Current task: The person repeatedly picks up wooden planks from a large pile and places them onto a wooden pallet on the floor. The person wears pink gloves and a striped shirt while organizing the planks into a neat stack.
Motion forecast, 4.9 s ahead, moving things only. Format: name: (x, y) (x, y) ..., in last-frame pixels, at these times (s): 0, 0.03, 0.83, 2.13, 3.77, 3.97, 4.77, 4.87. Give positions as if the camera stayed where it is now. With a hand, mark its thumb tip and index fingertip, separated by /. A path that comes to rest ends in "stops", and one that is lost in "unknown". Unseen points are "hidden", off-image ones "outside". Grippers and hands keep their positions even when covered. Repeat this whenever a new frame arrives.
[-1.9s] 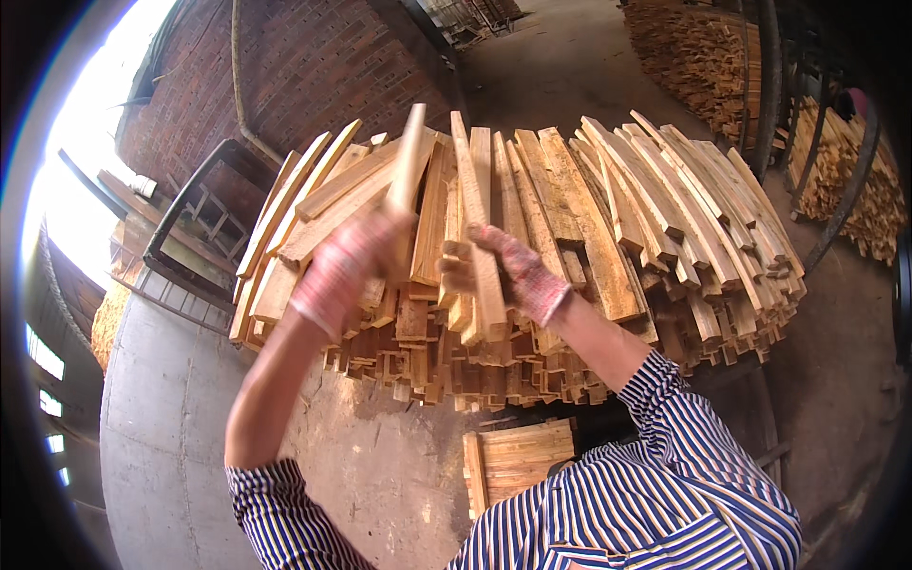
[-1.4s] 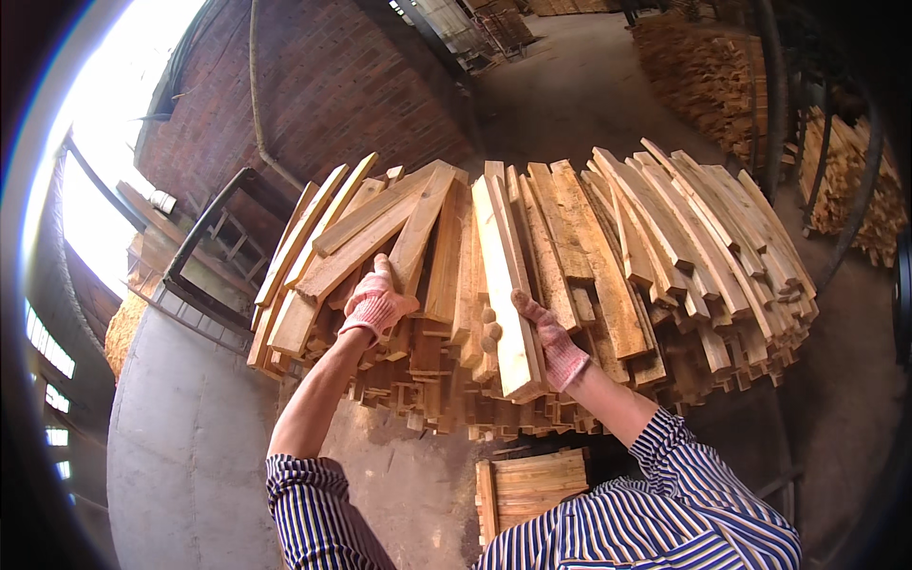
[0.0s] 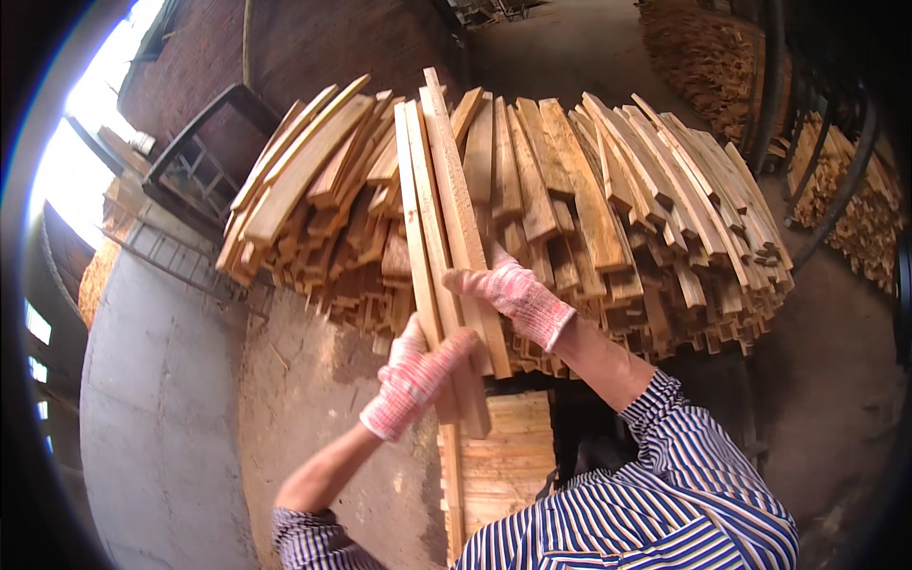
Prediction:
bunch of narrow wooden planks: (447, 256) (449, 263) (466, 491) (564, 488) (523, 430) stops
bunch of pale wooden planks: hidden hidden hidden hidden (283, 180) (291, 177) (380, 165) (377, 195)
left hand: (468, 332)/(448, 313) (481, 352)/(463, 326) (476, 510)/(455, 499) (551, 552)/(534, 549) (247, 294)/(236, 269) (272, 238)/(227, 234) (369, 136)/(370, 144) (351, 175)/(358, 175)
right hand: (477, 260)/(438, 272) (487, 268)/(444, 281) (463, 516)/(442, 489) (534, 451)/(532, 451) (324, 178)/(358, 142) (365, 144)/(327, 141) (375, 133)/(368, 138) (360, 167)/(354, 173)

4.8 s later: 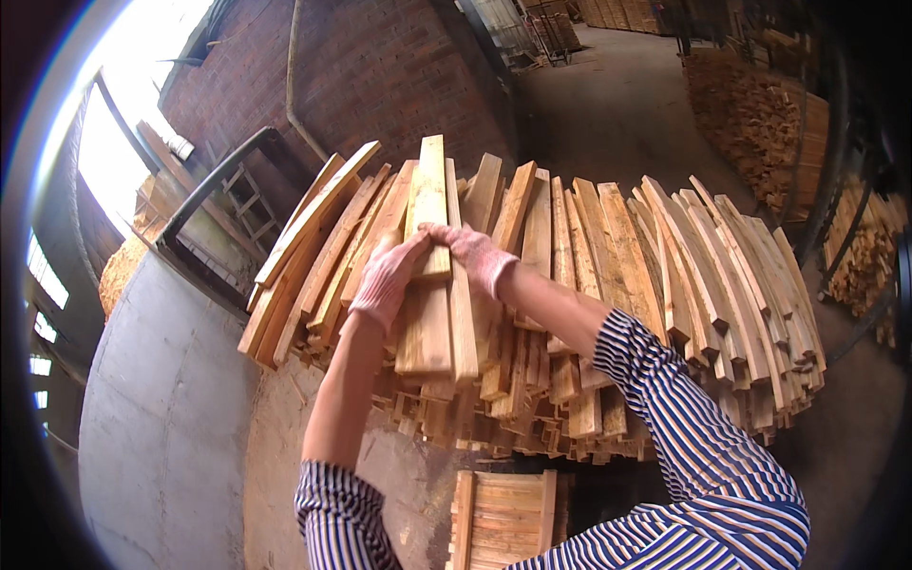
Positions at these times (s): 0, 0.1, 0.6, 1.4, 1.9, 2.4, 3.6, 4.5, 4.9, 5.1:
bunch of pale wooden planks: (435, 264) (433, 312) (335, 520) outside outside hidden hidden hidden hidden hidden
bunch of long wooden planks: hidden hidden hidden hidden hidden hidden (287, 241) (292, 383) (316, 426) (349, 469)
left hand: (425, 232)/(424, 234) (403, 290)/(410, 281) (362, 548)/(349, 526) outside outside outside (269, 254)/(278, 253) (260, 378)/(290, 371) (312, 438)/(340, 421) (350, 497)/(385, 471)
right hand: (431, 225)/(421, 224) (414, 279)/(405, 278) (406, 567)/(382, 516) outside outside outside (242, 264)/(295, 238) (318, 403)/(306, 383) (305, 417)/(349, 383) (350, 494)/(384, 444)

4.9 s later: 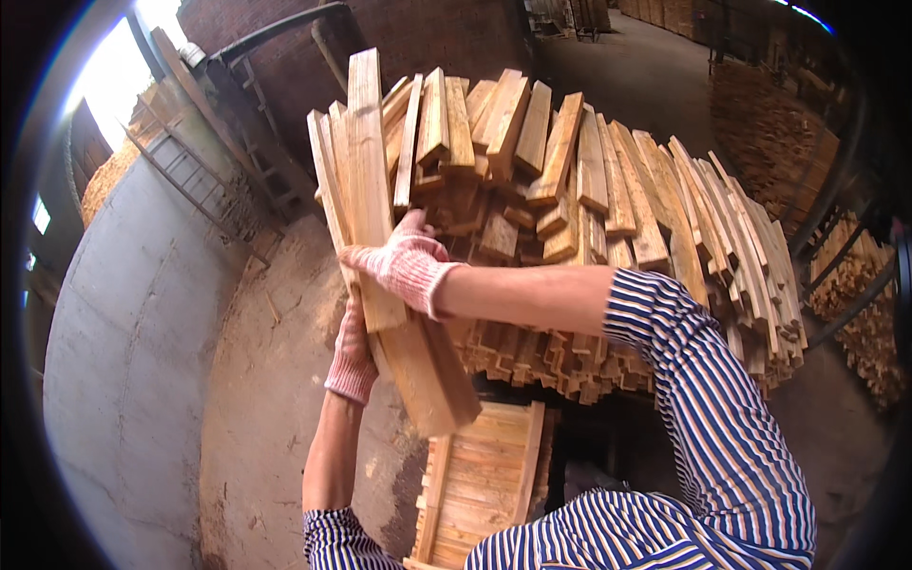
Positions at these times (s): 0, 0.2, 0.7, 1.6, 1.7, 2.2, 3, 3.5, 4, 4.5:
bunch of long wooden planks: (378, 256) (410, 306) (430, 424) (427, 444) (450, 468) (486, 464) stops
bunch of thick wooden planks: hidden hidden hidden hidden hidden hidden (452, 135) (470, 114) (505, 91) (528, 92)
left hand: (350, 288)/(381, 278) (389, 361)/(422, 343) (442, 469)/(414, 445) (465, 476)/(444, 475) (475, 480)/(460, 484) (493, 479)/(481, 494) (371, 214)/(398, 206) (417, 144)/(434, 160) (483, 116)/(477, 122) (485, 100)/(491, 105)
right hand: (352, 256)/(412, 227) (396, 352)/(437, 302) (466, 493)/(444, 437) (459, 476)/(447, 471) (455, 474)/(450, 458) (492, 462)/(498, 439) (496, 130)/(507, 108) (470, 112)/(485, 91) (521, 130)/(503, 112) (518, 108)/(513, 122)

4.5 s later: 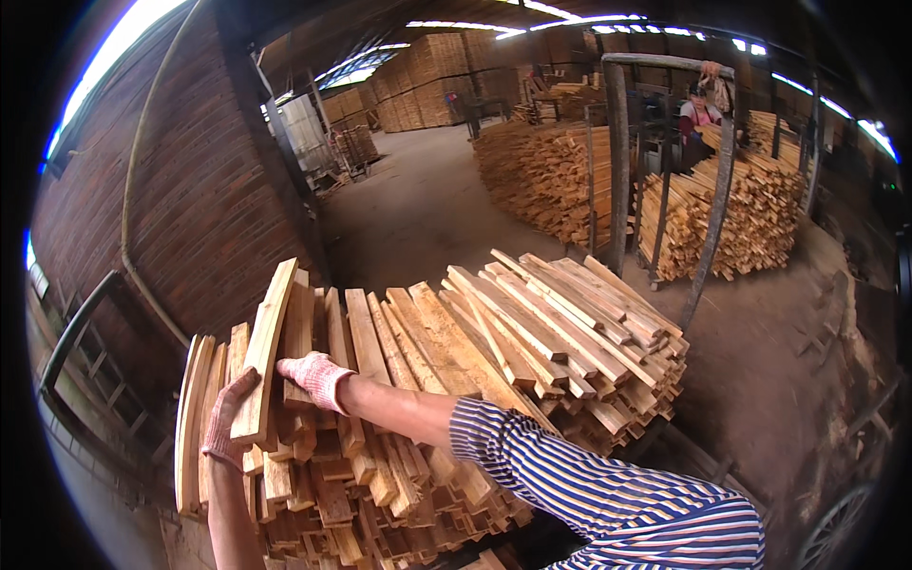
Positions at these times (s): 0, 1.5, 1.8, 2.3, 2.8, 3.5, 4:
bunch of thick wooden planks: (278, 349) outside outside outside outside outside outside
left hand: (248, 375)/(258, 371) outside outside outside outside outside outside
right hand: (279, 364)/(284, 374) outside outside outside outside outside outside

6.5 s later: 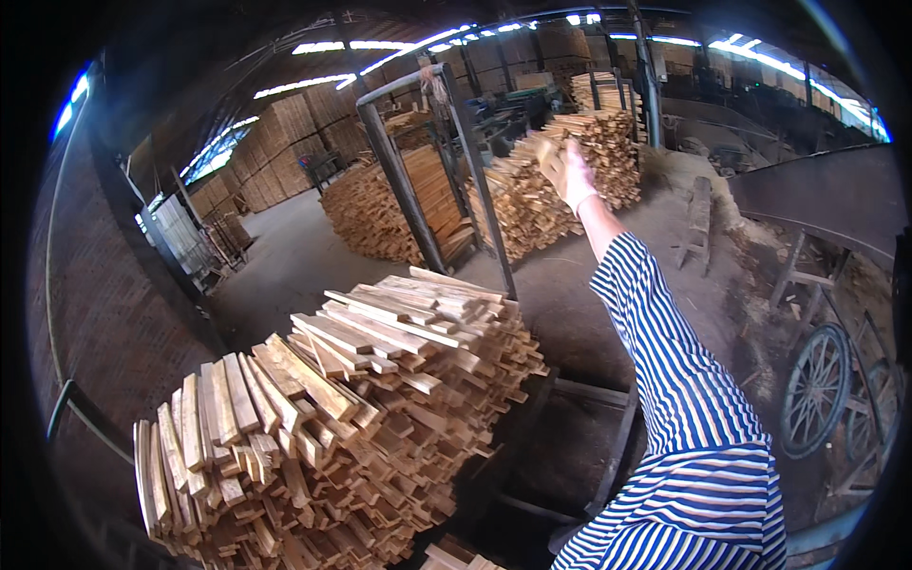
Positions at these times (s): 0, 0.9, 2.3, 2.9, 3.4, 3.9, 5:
left hand: (492, 452)/(494, 450) outside outside outside outside outside outside
right hand: (572, 139)/(551, 144) outside/(483, 566) outside outside outside outside outside

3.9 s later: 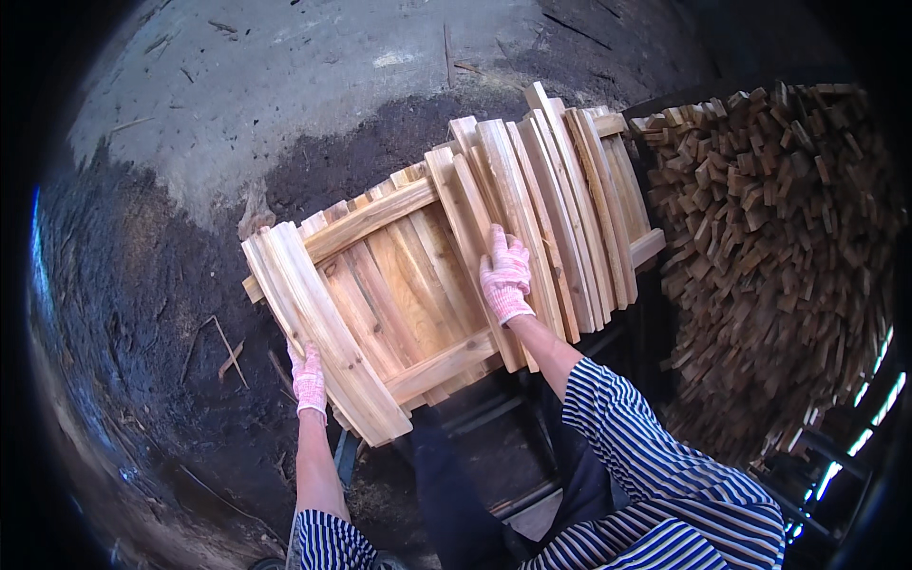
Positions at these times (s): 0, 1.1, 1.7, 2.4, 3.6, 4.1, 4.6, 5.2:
bunch of thick wooden planks: (499, 242) (521, 236) hidden hidden hidden hidden hidden hidden
narrow wooden plank: hidden hidden (511, 244) (486, 245) (368, 319) stops
pale wooden plank: hidden hidden hidden hidden (459, 256) (394, 304) stops
pinkish wooden plank: hidden hidden hidden hidden hidden (551, 216) (403, 262) (382, 299)
left hand: (308, 344)/(287, 340) (308, 342)/(282, 330) (298, 347)/(274, 337) (295, 353)/(272, 343) (296, 350)/(275, 339) (294, 348)/(272, 339) (293, 351)/(272, 343) (285, 354)/(266, 346)
right hand: (480, 260)/(494, 226) (340, 328)/(351, 281) (510, 263)/(523, 218) (483, 286)/(491, 245) (458, 290)/(469, 249) (560, 223)/(552, 189) (428, 282)/(434, 242) (570, 215)/(572, 183)

